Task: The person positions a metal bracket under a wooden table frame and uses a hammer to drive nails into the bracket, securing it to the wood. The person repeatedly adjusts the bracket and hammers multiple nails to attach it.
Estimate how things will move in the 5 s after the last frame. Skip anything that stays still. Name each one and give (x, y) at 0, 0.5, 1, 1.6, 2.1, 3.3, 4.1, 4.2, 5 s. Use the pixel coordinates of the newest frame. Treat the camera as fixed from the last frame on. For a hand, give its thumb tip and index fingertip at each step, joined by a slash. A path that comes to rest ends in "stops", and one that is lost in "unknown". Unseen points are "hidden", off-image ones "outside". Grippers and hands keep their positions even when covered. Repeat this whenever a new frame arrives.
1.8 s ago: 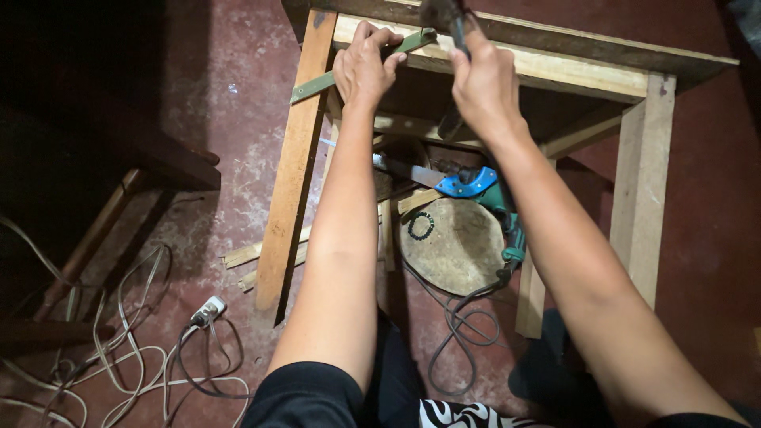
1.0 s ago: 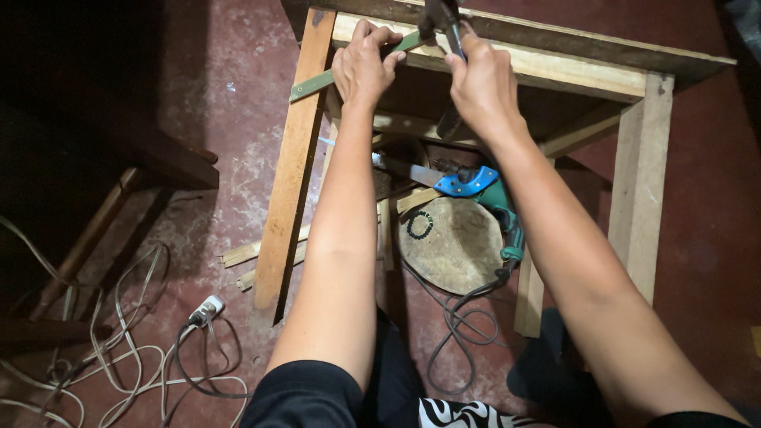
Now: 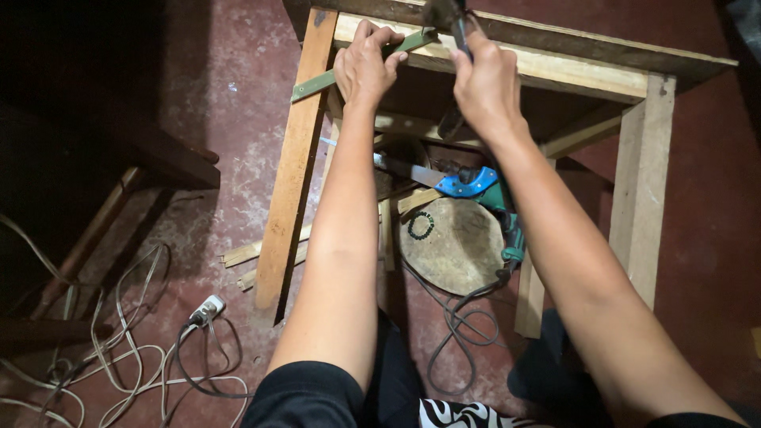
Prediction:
claw hammer with dark handle: (461, 42) (465, 37) (462, 39) (465, 38) (463, 38) (459, 41) (445, 90) (436, 96) (468, 63)
left hand: (404, 54)/(397, 39) (405, 53)/(398, 38) (405, 54)/(399, 37) (405, 54)/(399, 38) (404, 55)/(397, 39) (403, 52)/(397, 38) (406, 46)/(395, 25) (401, 43)/(391, 24) (406, 55)/(399, 38)
right hand: (456, 51)/(463, 32) (457, 48)/(465, 37) (456, 52)/(462, 32) (457, 46)/(462, 25) (456, 50)/(461, 31) (455, 50)/(463, 17) (424, 82)/(426, 67) (418, 97)/(417, 58) (460, 76)/(481, 27)

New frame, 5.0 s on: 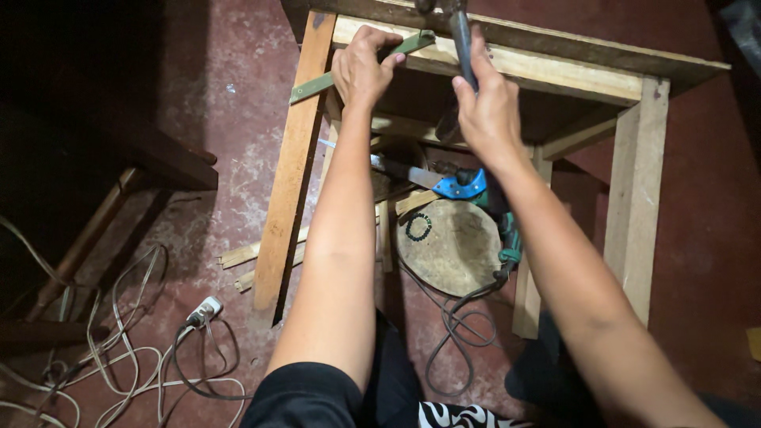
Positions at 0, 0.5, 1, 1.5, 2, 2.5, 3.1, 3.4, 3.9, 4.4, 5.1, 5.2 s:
right hand: (458, 77)/(479, 28) (466, 71)/(483, 13) (464, 82)/(475, 28) (463, 84)/(473, 30) (463, 81)/(473, 25) (466, 73)/(484, 16) (463, 85)/(473, 34) (464, 75)/(480, 27) (462, 78)/(473, 32) (465, 70)/(482, 22) (461, 87)/(471, 41) (461, 82)/(471, 35)

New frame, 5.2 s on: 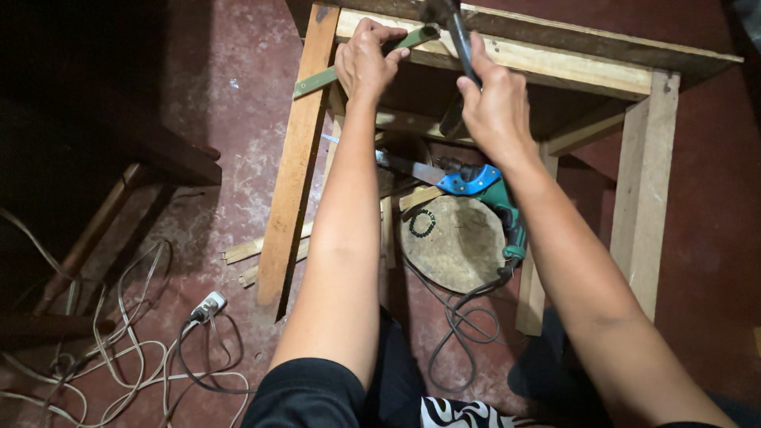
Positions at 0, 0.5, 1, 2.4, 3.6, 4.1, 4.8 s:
claw hammer with dark handle: (466, 59) (469, 58) (467, 58) (463, 62) (477, 78) (467, 59) (467, 55)
right hand: (463, 79)/(474, 31) (464, 77)/(476, 27) (462, 75)/(475, 26) (466, 83)/(475, 38) (463, 85)/(481, 42) (461, 74)/(471, 18) (461, 69)/(469, 13)

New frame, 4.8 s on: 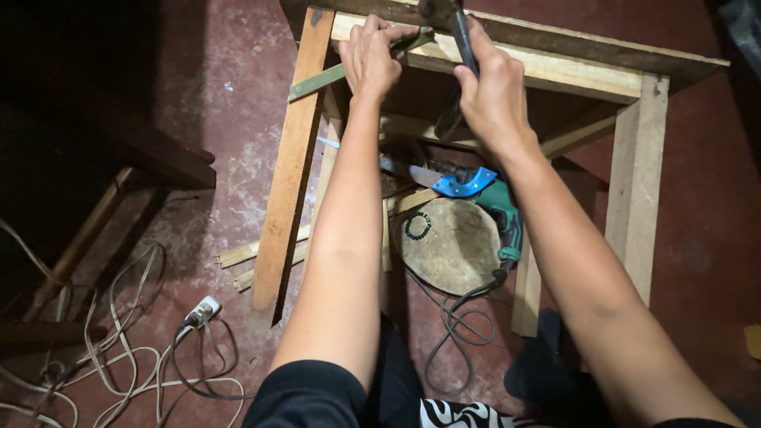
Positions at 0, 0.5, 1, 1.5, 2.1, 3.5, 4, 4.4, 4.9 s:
claw hammer with dark handle: (467, 55) (469, 55) (475, 47) (474, 47) (469, 49) (462, 51) (465, 41) (462, 44) (482, 61)
right hand: (461, 68)/(469, 13) (464, 70)/(477, 19) (468, 61)/(484, 3) (470, 64)/(486, 13) (464, 66)/(474, 19) (461, 66)/(469, 20) (463, 57)/(473, 2) (461, 60)/(470, 12) (467, 58)/(476, 27)

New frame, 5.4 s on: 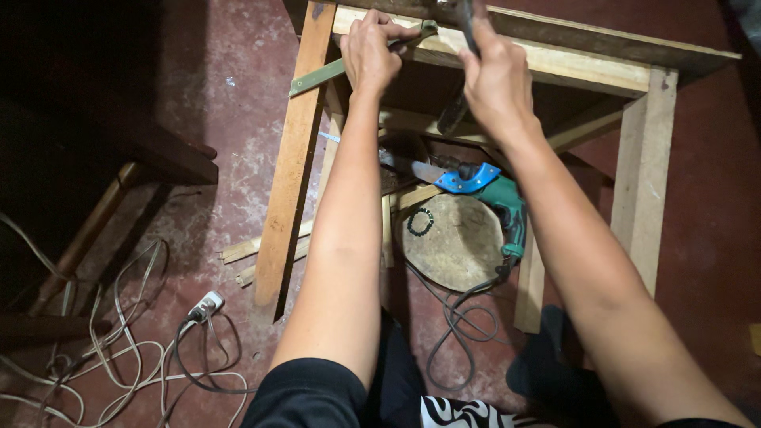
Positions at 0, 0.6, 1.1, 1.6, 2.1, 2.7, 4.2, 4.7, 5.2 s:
claw hammer with dark handle: (471, 37) (472, 35) (471, 41) (472, 34) (471, 45) (480, 32) (485, 47) (476, 33) (476, 35)
left hand: (398, 49)/(412, 29) (404, 49)/(407, 43) (402, 46)/(398, 30) stops
right hand: (464, 52)/(473, 8) (467, 52)/outside (466, 57)/outside (466, 47)/outside (467, 61)/(482, 2) (472, 40)/outside (478, 60)/(486, 8) (470, 43)/outside (469, 47)/(482, 1)

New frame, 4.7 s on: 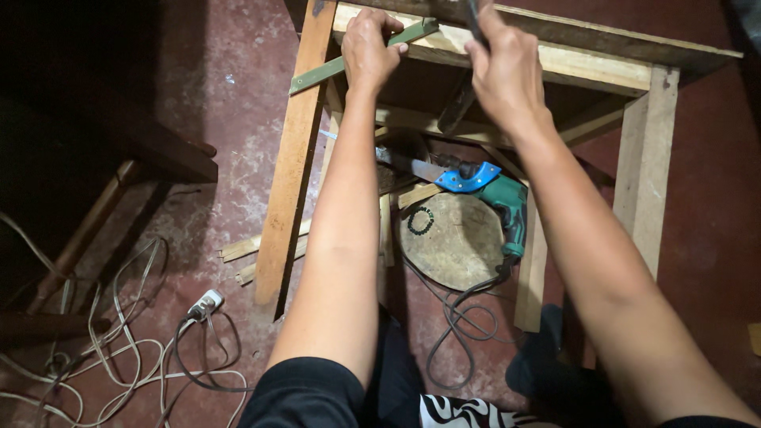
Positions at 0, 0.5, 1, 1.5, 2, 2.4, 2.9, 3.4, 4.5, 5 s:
claw hammer with dark handle: (477, 31) (477, 34) (477, 46) (478, 40) (473, 42) (472, 38) (461, 46) (471, 44) (477, 23) (476, 33)
left hand: (403, 45)/(395, 26) (402, 44)/(396, 26) (396, 43)/(413, 15) (399, 45)/(413, 15) (403, 44)/(400, 20) (403, 42)/(394, 19) (404, 48)/(392, 13) (401, 47)/(389, 18) (403, 47)/(389, 28) (404, 46)/(391, 28)
right hand: (471, 41)/outside (470, 46)/outside (471, 61)/(483, 15) (475, 57)/(482, 5) (473, 66)/(480, 14) (468, 60)/(478, 12) (465, 70)/(463, 25) (471, 62)/(473, 16) (473, 41)/outside (474, 51)/outside

